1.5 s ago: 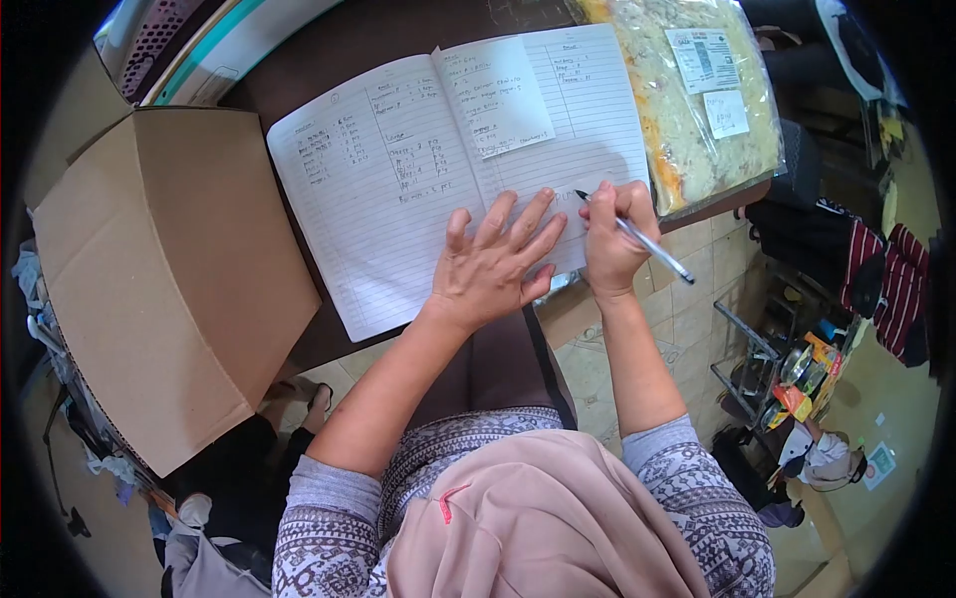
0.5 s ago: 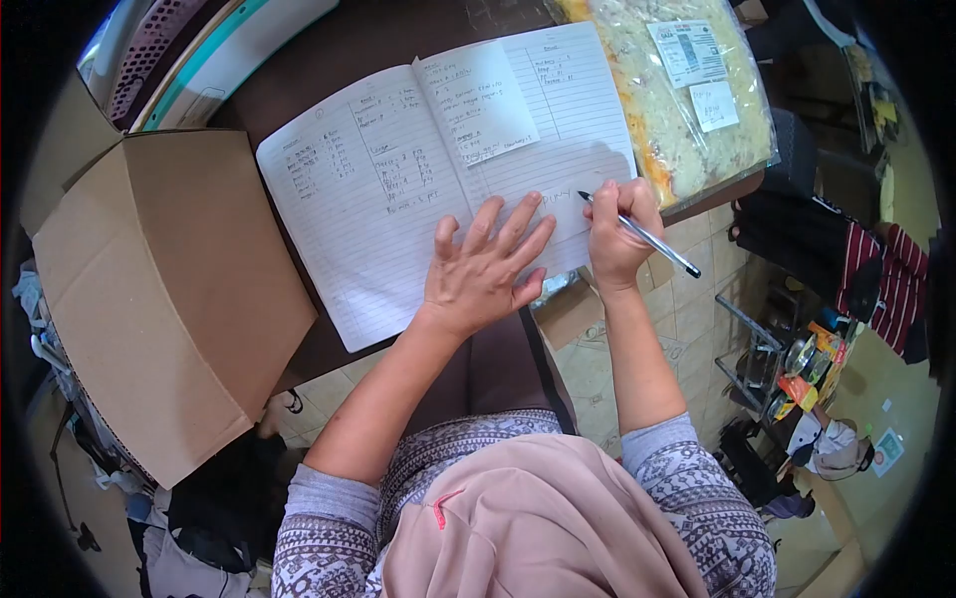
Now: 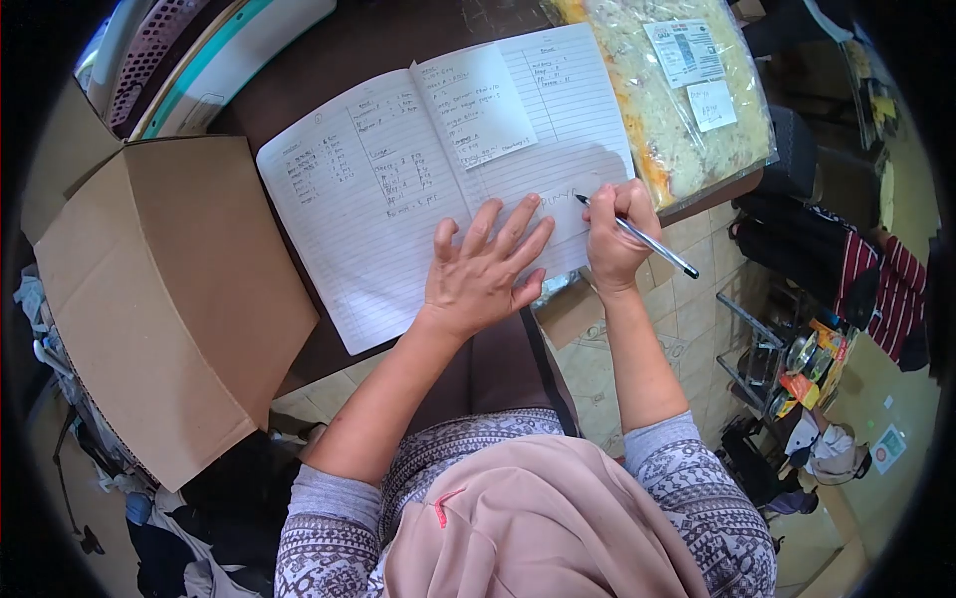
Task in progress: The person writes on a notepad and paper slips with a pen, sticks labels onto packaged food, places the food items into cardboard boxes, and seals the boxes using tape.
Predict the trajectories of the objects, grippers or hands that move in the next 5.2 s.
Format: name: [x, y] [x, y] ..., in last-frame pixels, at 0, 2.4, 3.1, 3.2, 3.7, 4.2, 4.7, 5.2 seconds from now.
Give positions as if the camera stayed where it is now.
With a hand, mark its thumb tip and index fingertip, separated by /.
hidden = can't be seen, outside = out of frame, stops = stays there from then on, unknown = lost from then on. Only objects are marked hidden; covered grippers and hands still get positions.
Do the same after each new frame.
ballpoint pen: [638, 236] [637, 258] [638, 259] [634, 254] [625, 272] [644, 264] [649, 261] [622, 274]
right hand: [601, 185]/[611, 212] [602, 207]/[613, 234] [608, 206]/[616, 234] [607, 204]/[616, 232] [589, 225]/[603, 252] [611, 214]/[621, 242] [617, 211]/[628, 240] [584, 228]/[599, 253]

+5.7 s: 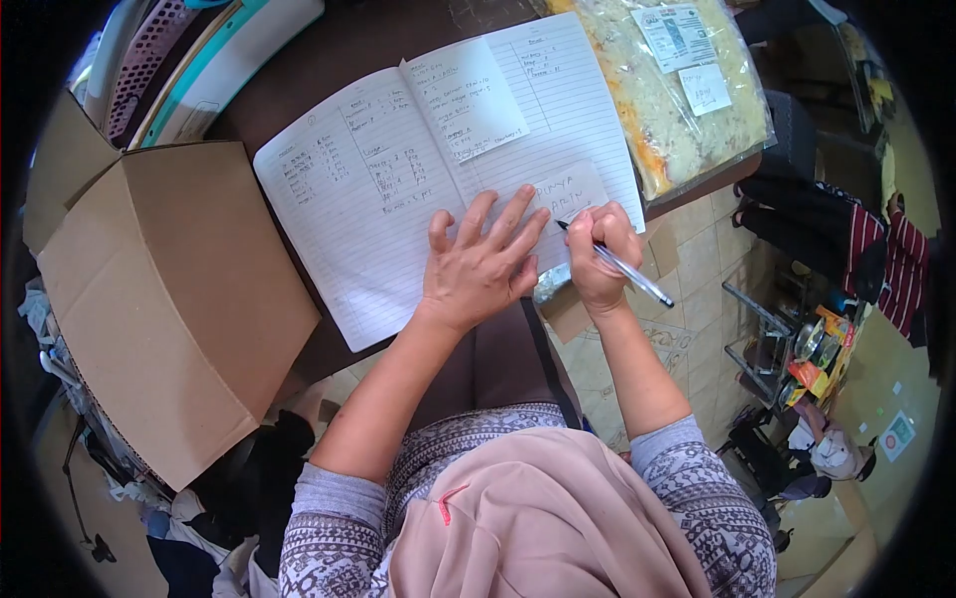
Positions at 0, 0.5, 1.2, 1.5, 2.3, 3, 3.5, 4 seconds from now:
ballpoint pen: [615, 263] [677, 179] [638, 215] [639, 218] [540, 95] stops
small white paper slip: [568, 197] [568, 197] [563, 204] [567, 203] [578, 202] [661, 73] [676, 35] [681, 37]
right hand: [582, 214]/[595, 240] [628, 134]/[632, 157] [594, 170]/[612, 194] [597, 168]/[614, 193] [615, 175]/[608, 144] [707, 65]/[701, 67] [700, 27]/[696, 27] [541, 190]/[533, 152]

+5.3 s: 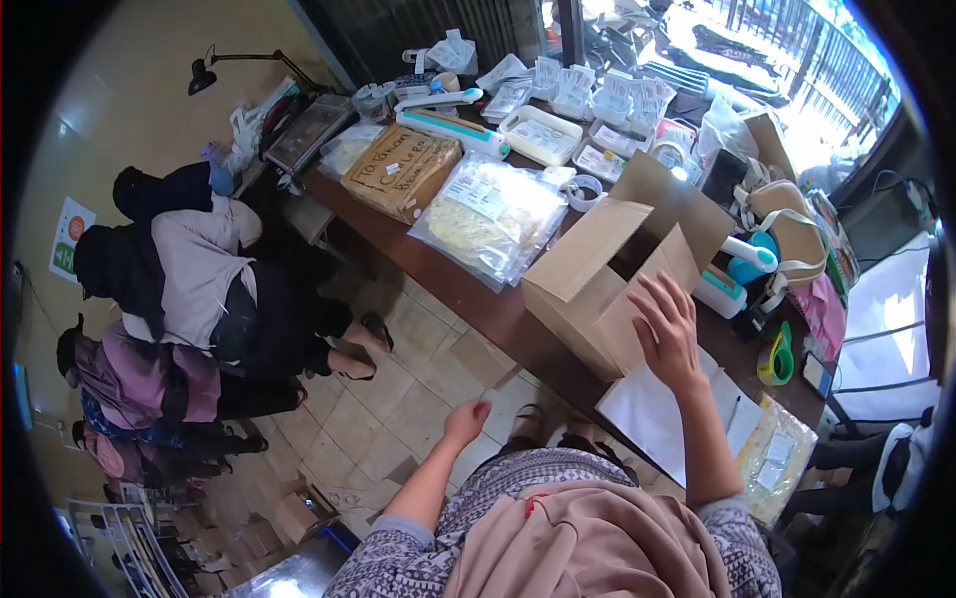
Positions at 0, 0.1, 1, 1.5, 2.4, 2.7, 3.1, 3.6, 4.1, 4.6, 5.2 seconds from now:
plain brown cardboard box: [615, 277] [615, 277] [636, 280] [613, 292] [598, 283] [569, 262] stops
bagged round pizza: [490, 217] [490, 217] [490, 217] [490, 217] [490, 217] [490, 217] [490, 217] [398, 243] [485, 253] [604, 292] [604, 292]
left hand: [489, 407]/[484, 405] [543, 366]/[539, 363] [653, 341]/[631, 323] [565, 395]/[562, 367] [543, 259]/[526, 215] [432, 262]/[437, 261] [413, 352]/[419, 353] [385, 282]/[422, 281] [395, 197]/[428, 200] [578, 188]/[575, 163] [439, 256]/[444, 257]
right hand: [637, 318]/[637, 297] [622, 300]/[628, 285] [703, 314]/[692, 288] [661, 268]/[643, 218] [648, 338]/[647, 319] [564, 309]/[566, 294] [502, 259]/[506, 268] [385, 239]/[389, 242] [551, 343]/[557, 347] [636, 341]/[640, 344] [546, 289]/[547, 281]

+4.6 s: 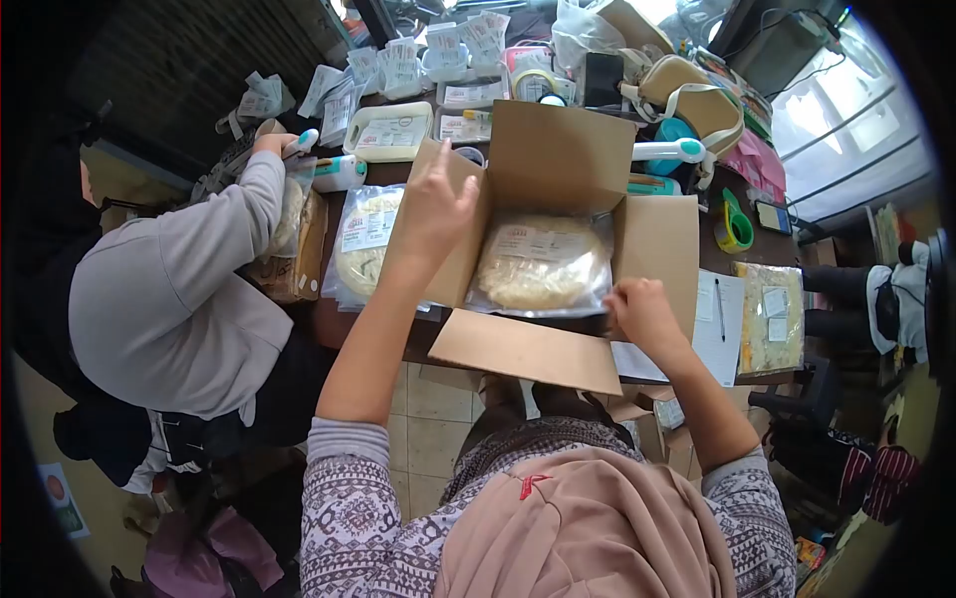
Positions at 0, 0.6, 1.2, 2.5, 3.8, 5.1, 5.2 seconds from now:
bagged round pizza: [370, 244] [370, 244] [370, 244] [381, 245] [392, 352] [576, 249] [576, 249]
bagged round pizza: hidden hidden hidden [367, 303] hidden [405, 253] [410, 250]
left hand: [468, 187]/[449, 158] [366, 337]/[371, 333] [399, 321]/[405, 320] [337, 374]/[348, 372] [277, 366]/[305, 339] [357, 372]/[354, 364] [367, 382]/[365, 373]
right hand: [609, 306]/[613, 306] [505, 336]/[501, 327] [565, 295]/[556, 285] [400, 272]/[407, 281] [472, 433]/[490, 430] [445, 291]/[464, 287] [448, 283]/[459, 290]

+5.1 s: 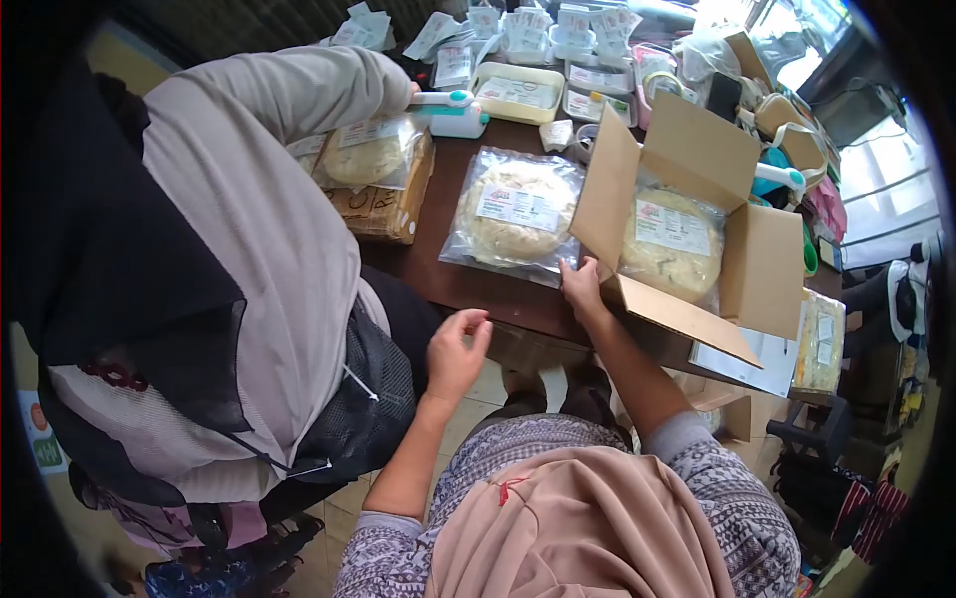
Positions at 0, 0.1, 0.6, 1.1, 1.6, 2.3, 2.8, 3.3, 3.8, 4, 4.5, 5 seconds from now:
plain brown cardboard box: [684, 232] [684, 232] [684, 232] [684, 232] [684, 232] [684, 232] [684, 232] [684, 232] [684, 232] [684, 232] [695, 236] [678, 273]
bagged round pizza: [518, 214] [520, 213] [487, 253] [605, 292] [685, 243] [673, 242] [673, 242] [673, 242] [673, 242] hidden hidden hidden
bagged round pizza: [370, 152] [370, 152] [370, 152] [370, 152] [370, 152] [370, 152] [370, 152] [565, 363] [743, 260] [706, 232] [690, 236] [684, 236]
left hand: [486, 324]/[481, 315] [495, 337]/[492, 327] [450, 318]/[494, 311] [496, 323]/[496, 274] [659, 208]/[649, 186] [597, 304]/[596, 304] [445, 243]/[451, 257] [529, 329]/[531, 345] [849, 390]/[796, 356] [719, 192]/[703, 215] [665, 296]/[648, 284] [577, 389]/[574, 403]
right hand: [562, 259]/[578, 260] [560, 253]/[569, 262] [491, 266]/[504, 274] [744, 388]/[758, 373] [742, 285]/[748, 262] [679, 216]/[678, 181] [699, 228]/[709, 193] [763, 288]/[748, 264] [798, 267]/[761, 232] [776, 243]/[768, 215] [687, 286]/[697, 228] [717, 268]/[732, 276]

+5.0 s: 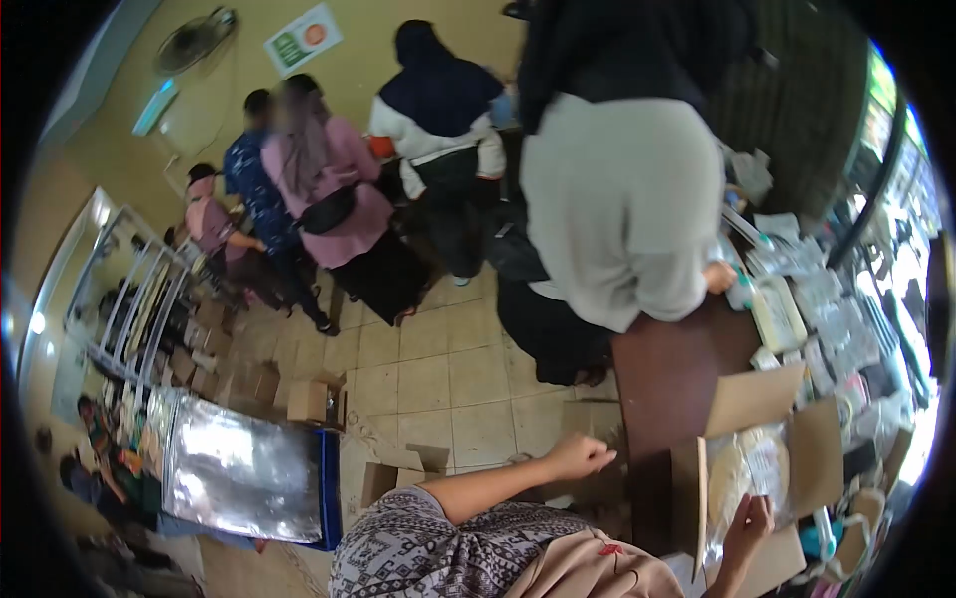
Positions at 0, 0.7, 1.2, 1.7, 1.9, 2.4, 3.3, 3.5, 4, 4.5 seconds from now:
plain brown cardboard box: [754, 478] [754, 478] [754, 478] [754, 478] [754, 478] [754, 478] [755, 509] [748, 501] [757, 509] [732, 498]
left hand: [612, 458]/[596, 465] [405, 461]/[402, 464] [409, 471]/[406, 476] [421, 459]/[420, 462] [420, 453]/[419, 457] [589, 446]/[589, 448] [743, 464]/[769, 431] [742, 431]/[752, 397] [759, 393]/[738, 374] [705, 390]/[693, 369]
right hand: [749, 499]/[748, 515] [610, 430]/[635, 415] [565, 386]/[580, 369] [653, 431]/[669, 413] [688, 467]/[705, 453] [744, 486]/[780, 486] [723, 550]/[738, 563] [724, 553]/[732, 563] [739, 583]/[743, 586] [715, 583]/[715, 592]

